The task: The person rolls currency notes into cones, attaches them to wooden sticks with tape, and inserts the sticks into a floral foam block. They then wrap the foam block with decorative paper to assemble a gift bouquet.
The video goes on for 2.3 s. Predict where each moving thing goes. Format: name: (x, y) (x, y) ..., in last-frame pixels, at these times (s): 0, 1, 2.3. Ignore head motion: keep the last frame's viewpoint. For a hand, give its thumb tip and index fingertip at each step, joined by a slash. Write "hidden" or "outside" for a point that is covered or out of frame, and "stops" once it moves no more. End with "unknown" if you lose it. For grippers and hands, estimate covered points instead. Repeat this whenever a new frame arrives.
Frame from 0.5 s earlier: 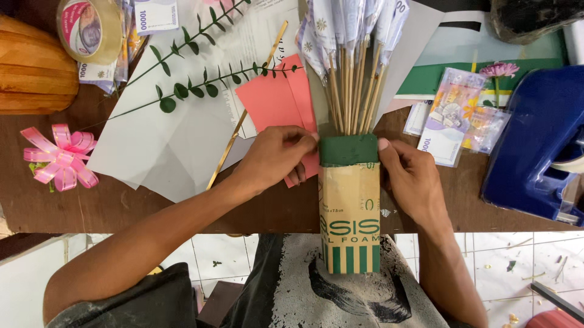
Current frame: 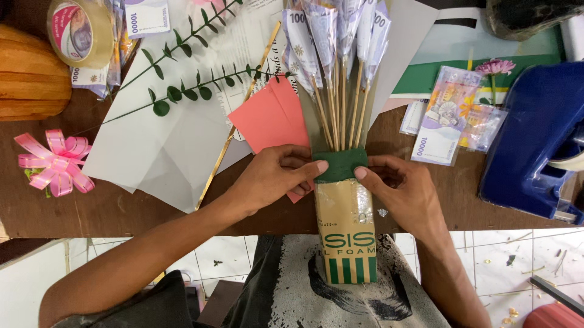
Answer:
money bouquet in floral foam block with beige paper wrap: (341, 164) (377, 84) outside
left hand: (326, 166)/(312, 159) (345, 113)/(337, 69) unknown
right hand: (357, 172)/(361, 164) (403, 103)/(412, 84) unknown

